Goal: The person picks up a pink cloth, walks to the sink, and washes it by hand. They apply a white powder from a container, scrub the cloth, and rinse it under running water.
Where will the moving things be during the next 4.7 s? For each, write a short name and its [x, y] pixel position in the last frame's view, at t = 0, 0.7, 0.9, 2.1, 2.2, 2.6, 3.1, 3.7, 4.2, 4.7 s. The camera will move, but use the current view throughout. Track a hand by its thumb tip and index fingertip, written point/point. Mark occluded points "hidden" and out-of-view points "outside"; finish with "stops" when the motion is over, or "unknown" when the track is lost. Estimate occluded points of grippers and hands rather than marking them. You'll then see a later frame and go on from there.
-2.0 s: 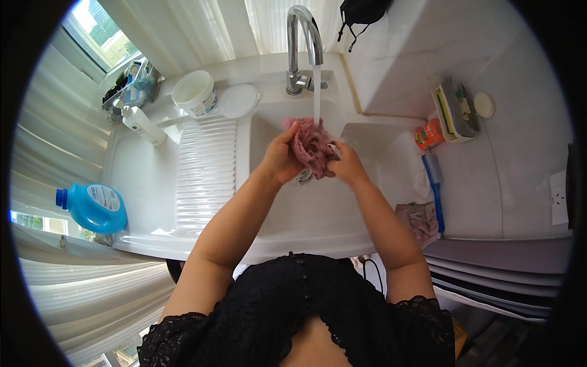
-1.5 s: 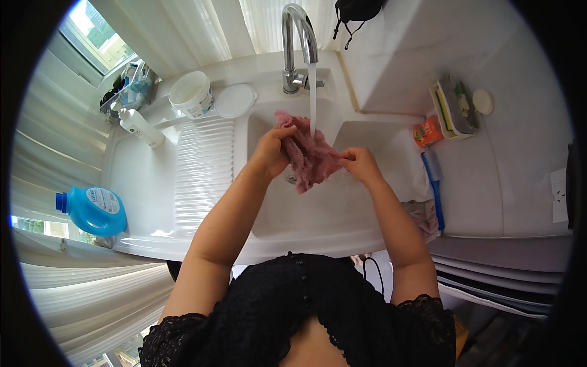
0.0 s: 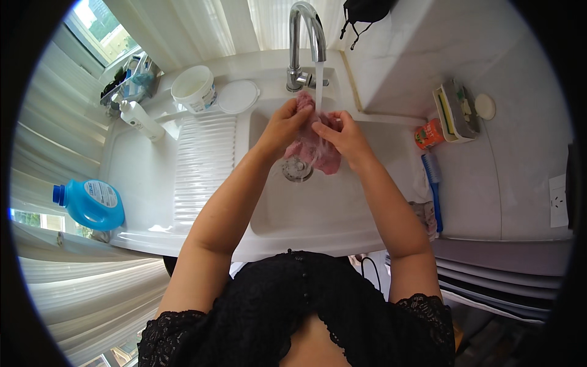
pink cloth: [314, 142] [320, 142] [322, 134] [308, 145] [310, 146] [310, 159] [303, 147] [316, 167] [292, 154] [310, 156]
left hand: [310, 108]/[314, 107] [301, 166]/[298, 153] [299, 140]/[304, 147] [294, 134]/[312, 140] [299, 135]/[314, 139] [307, 144]/[311, 146] [275, 135]/[293, 137] [313, 136]/[323, 138] [290, 131]/[302, 132] [300, 142]/[303, 133]
right hand: [318, 122]/[321, 120] [337, 105]/[328, 108] [335, 111]/[325, 117] [304, 146]/[309, 139] [309, 144]/[312, 142] [313, 145]/[309, 152] [323, 140]/[322, 131] [324, 147]/[328, 152] [344, 141]/[343, 143] [334, 150]/[333, 153]

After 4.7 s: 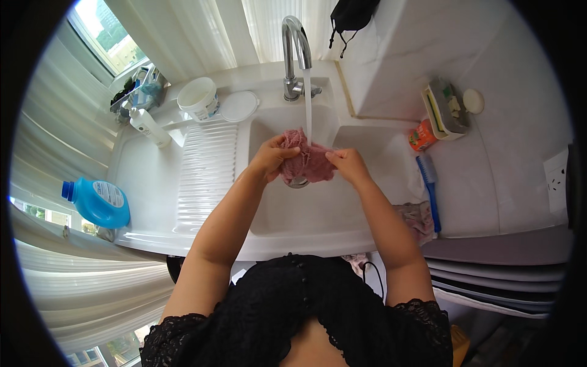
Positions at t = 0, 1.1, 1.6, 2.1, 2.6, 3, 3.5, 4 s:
pink cloth: [307, 160] [298, 153] [300, 166] [307, 157] [308, 155] [310, 178] [296, 157] [313, 150]
left hand: [296, 146]/[300, 138] [295, 117]/[305, 119] [293, 126]/[297, 131] [293, 141]/[305, 141] [300, 142]/[312, 146] [305, 147]/[311, 152] [279, 142]/[289, 138] [306, 134]/[315, 128]
right hand: [330, 154]/[329, 158] [316, 153]/[314, 147] [319, 135]/[308, 143] [320, 136]/[313, 144] [311, 143]/[311, 154] [312, 145]/[311, 155] [309, 166]/[311, 163] [323, 149]/[331, 135]

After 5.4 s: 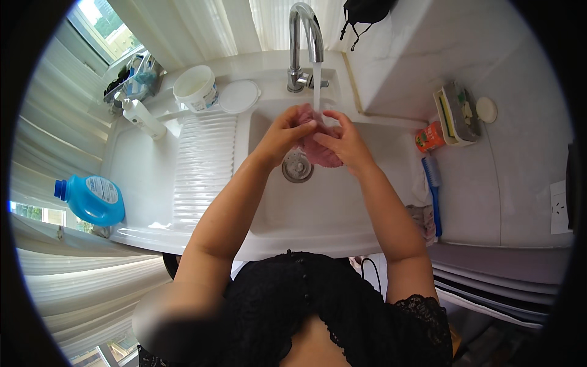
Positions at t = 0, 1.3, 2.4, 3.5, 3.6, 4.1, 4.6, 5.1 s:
pink cloth: [317, 142] [306, 155] [303, 155] [303, 154] [310, 150] [318, 150] [310, 156] [313, 143]
left hand: [312, 121]/[316, 120] [291, 139]/[311, 146] [292, 134]/[301, 144] [285, 132]/[302, 134] [287, 140]/[300, 140] [311, 136]/[310, 124] [297, 123]/[309, 125] [306, 132]/[304, 130]
right hand: [319, 133]/[322, 125] [303, 155]/[306, 147] [324, 142]/[319, 146] [324, 140]/[323, 139] [332, 128]/[332, 127] [321, 117]/[315, 103] [328, 126]/[325, 123] [319, 106]/[309, 108]

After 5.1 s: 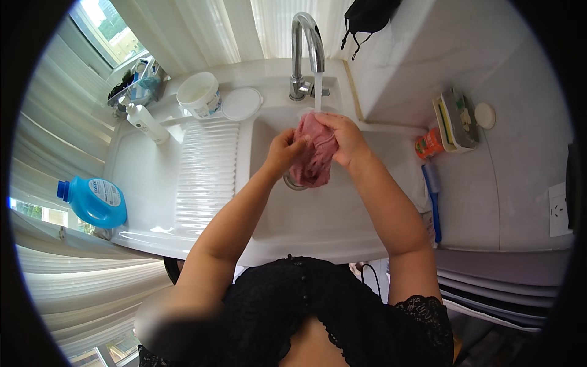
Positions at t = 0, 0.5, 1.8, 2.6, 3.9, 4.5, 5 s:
pink cloth: [314, 150] [317, 149] [302, 163] [326, 146] [338, 145] [318, 148] [307, 167]
left hand: [306, 140]/[304, 138] [322, 152]/[322, 158] [289, 174]/[297, 172] [307, 182]/[306, 168] [305, 168]/[306, 154] [311, 137]/[318, 135] [305, 152]/[316, 155]
right hand: [320, 114]/[309, 117] [312, 122]/[304, 120] [337, 114]/[325, 118] [348, 108]/[339, 116] [379, 102]/[373, 110] [325, 132]/[319, 140] [314, 158]/[305, 147]

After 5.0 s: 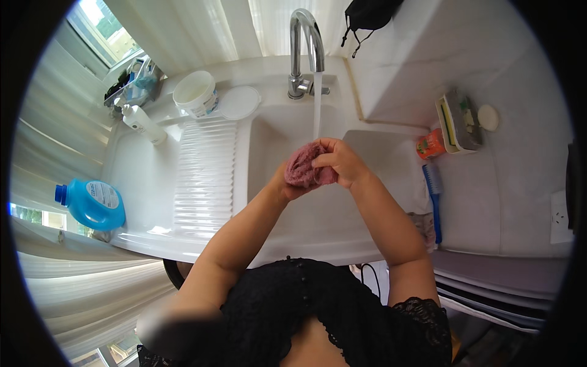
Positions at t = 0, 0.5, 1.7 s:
pink cloth: [307, 167] [314, 153] [306, 170]
left hand: [305, 152]/[317, 155] [304, 149]/[317, 140] [321, 198]/[314, 187]
right hand: [315, 158]/[306, 147] [329, 98]/[333, 90] [299, 166]/[308, 164]

